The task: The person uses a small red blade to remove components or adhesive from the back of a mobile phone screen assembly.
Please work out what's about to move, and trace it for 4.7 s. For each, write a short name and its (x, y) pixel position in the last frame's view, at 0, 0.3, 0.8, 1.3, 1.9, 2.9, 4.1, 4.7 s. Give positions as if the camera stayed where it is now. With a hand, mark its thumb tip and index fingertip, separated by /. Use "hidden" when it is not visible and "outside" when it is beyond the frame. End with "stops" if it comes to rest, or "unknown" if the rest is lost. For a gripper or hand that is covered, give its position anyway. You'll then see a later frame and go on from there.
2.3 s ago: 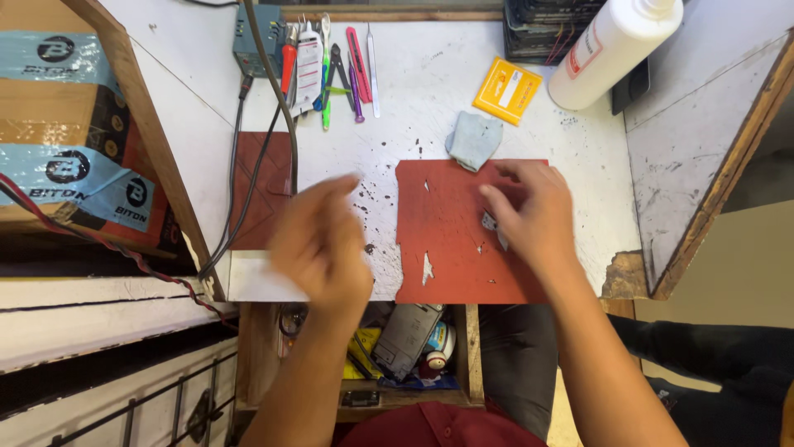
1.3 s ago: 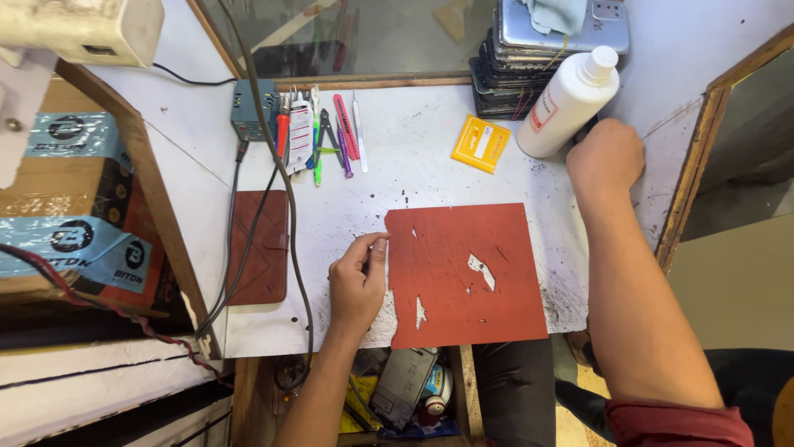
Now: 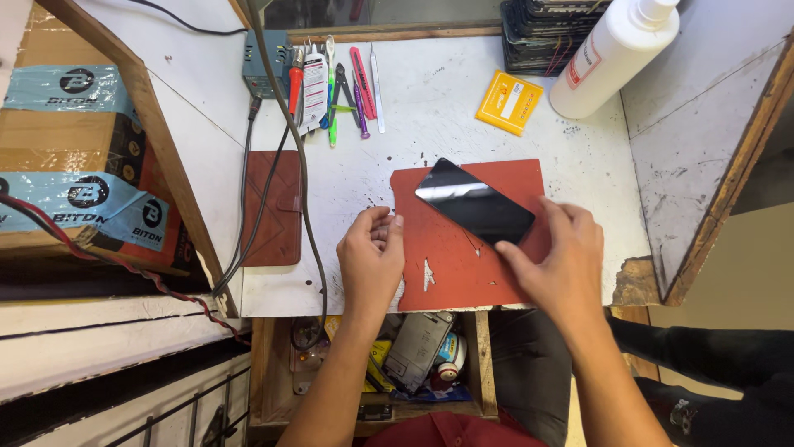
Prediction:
phone screen assembly: (474, 204) (467, 202) (474, 188) (465, 180) (469, 189) (463, 212) stops
pink-red utility knife: (362, 82) (362, 82) (362, 82) (362, 82) (362, 82) (362, 82) (372, 98) (429, 77)
left hand: (398, 219)/(390, 212) (360, 205)/(355, 198) (464, 140)/(455, 109) (437, 121)/(436, 97) (419, 114)/(414, 120) (443, 122)/(455, 126) (387, 120)/(373, 122) (421, 110)/(408, 118)
right hand: (505, 244)/(549, 198) (467, 238)/(497, 176) (511, 165)/(485, 172) (474, 151)/(467, 141) (473, 152)/(472, 151) (461, 133)/(465, 110) (515, 88)/(496, 115) (491, 118)/(489, 101)

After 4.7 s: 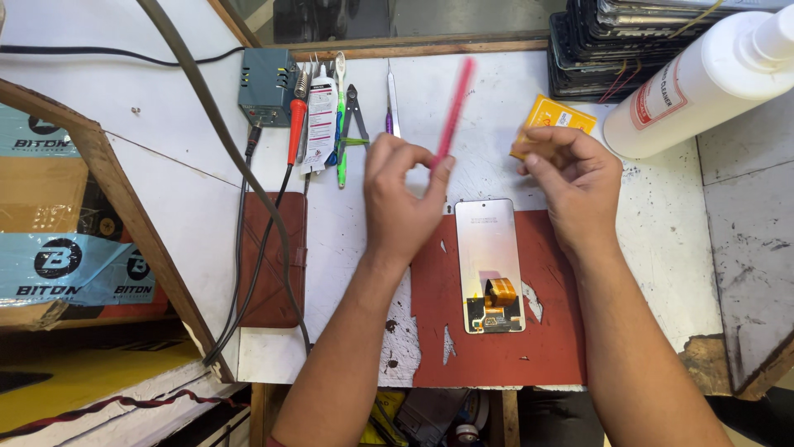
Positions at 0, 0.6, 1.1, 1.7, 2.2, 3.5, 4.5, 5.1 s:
pink-red utility knife: (454, 112) (518, 170) (522, 164) (520, 165) (529, 158) (541, 151) stops
left hand: (444, 159)/(427, 168) (491, 189)/(484, 169) (467, 170)/(473, 165) (463, 172)/(472, 162) (456, 162)/(461, 147) (382, 100)/(377, 60) (473, 154)/(478, 153) outside
right hand: (532, 166)/(530, 144) (507, 180)/(502, 158) (501, 183)/(503, 159) (500, 179)/(500, 159) (511, 167)/(508, 152) (524, 159)/(519, 150) stops

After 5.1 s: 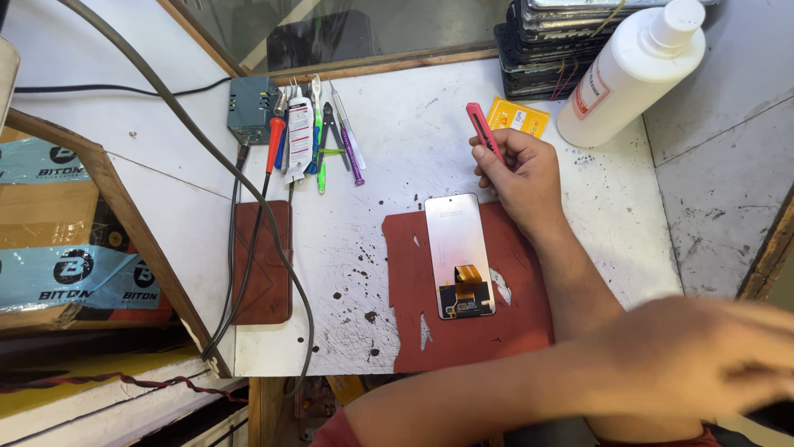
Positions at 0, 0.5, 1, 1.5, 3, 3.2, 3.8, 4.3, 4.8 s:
pink-red utility knife: (489, 142) (489, 143) (488, 143) (481, 148) (500, 142) (519, 189) (519, 284) (526, 285) (522, 275)
left hand: (788, 391)/(767, 385) (621, 258)/(634, 256) outside (671, 287)/(681, 287) (463, 246)/(458, 222) (451, 275)/(440, 263) outside (439, 282)/(433, 260) (454, 257)/(415, 190)
right hand: (476, 152)/(472, 148) (478, 153)/(476, 147) (477, 153)/(473, 149) (470, 160)/(468, 157) (483, 156)/(480, 149) (510, 201)/(502, 197) (507, 290)/(511, 279) (513, 291)/(511, 279) (513, 284)/(508, 268)

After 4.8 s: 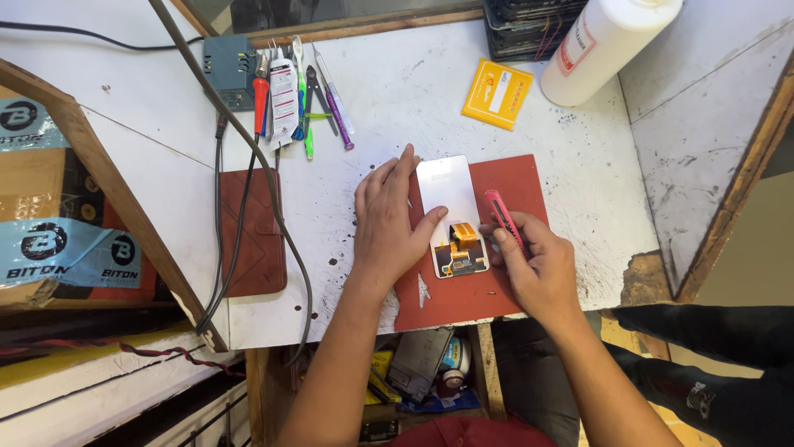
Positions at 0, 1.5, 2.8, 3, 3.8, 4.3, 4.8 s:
phone screen assembly: (452, 216) (452, 216) (458, 247) (455, 245) (456, 255) (464, 247) (464, 242)
pink-red utility knife: (507, 225) (512, 220) (509, 231) (503, 234) (475, 247) (532, 245) (523, 234)
left hand: (443, 213)/(405, 148) (431, 209)/(432, 195) (441, 223)/(426, 194) (443, 217)/(416, 190) (445, 218)/(419, 201) (446, 216)/(421, 198) (438, 211)/(419, 206)
right hand: (499, 233)/(494, 220) (503, 227)/(498, 220) (482, 253)/(485, 221) (461, 281)/(483, 211) (464, 256)/(475, 244) (503, 243)/(505, 243) (490, 242)/(502, 215)

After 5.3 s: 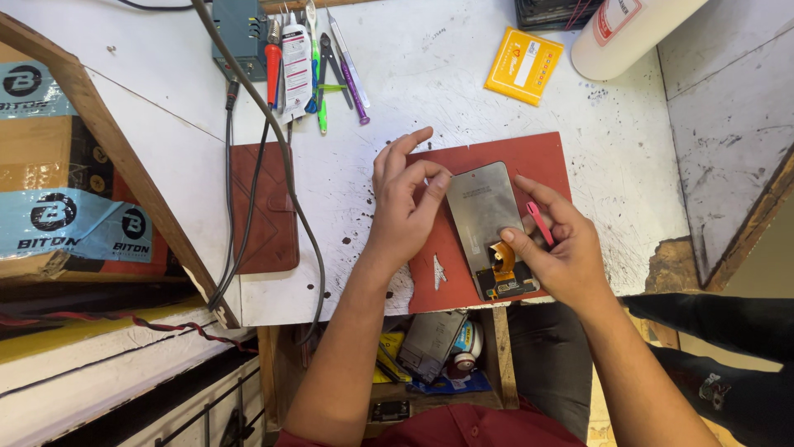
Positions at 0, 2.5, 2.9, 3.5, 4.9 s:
pink-red utility knife: (542, 226) (581, 265) (581, 265) (581, 265) (582, 222)
left hand: (448, 180)/(446, 183) outside outside (419, 219)/(417, 209) (474, 277)/(471, 271)
right hand: (504, 235)/(517, 180) outside outside (549, 229)/(558, 198) (562, 226)/(574, 193)

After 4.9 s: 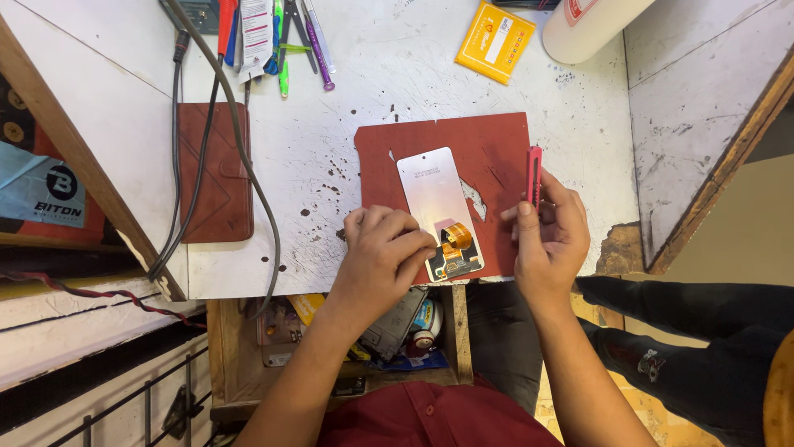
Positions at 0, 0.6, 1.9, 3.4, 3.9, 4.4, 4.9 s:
pink-red utility knife: (533, 186) (535, 189) (535, 214) (527, 202) (531, 201) (539, 201) (548, 202)
left hand: (431, 254)/(428, 247) (423, 243)/(422, 238) (435, 261)/(434, 255) (430, 247)/(423, 241) (406, 237)/(406, 234) (482, 297)/(496, 293) (461, 278)/(458, 252)
right hand: (522, 203)/(536, 170) (525, 199)/(540, 168) (515, 209)/(525, 181) (524, 218)/(528, 196) (528, 218)/(532, 196) (533, 216)/(535, 196) (543, 217)/(543, 195)

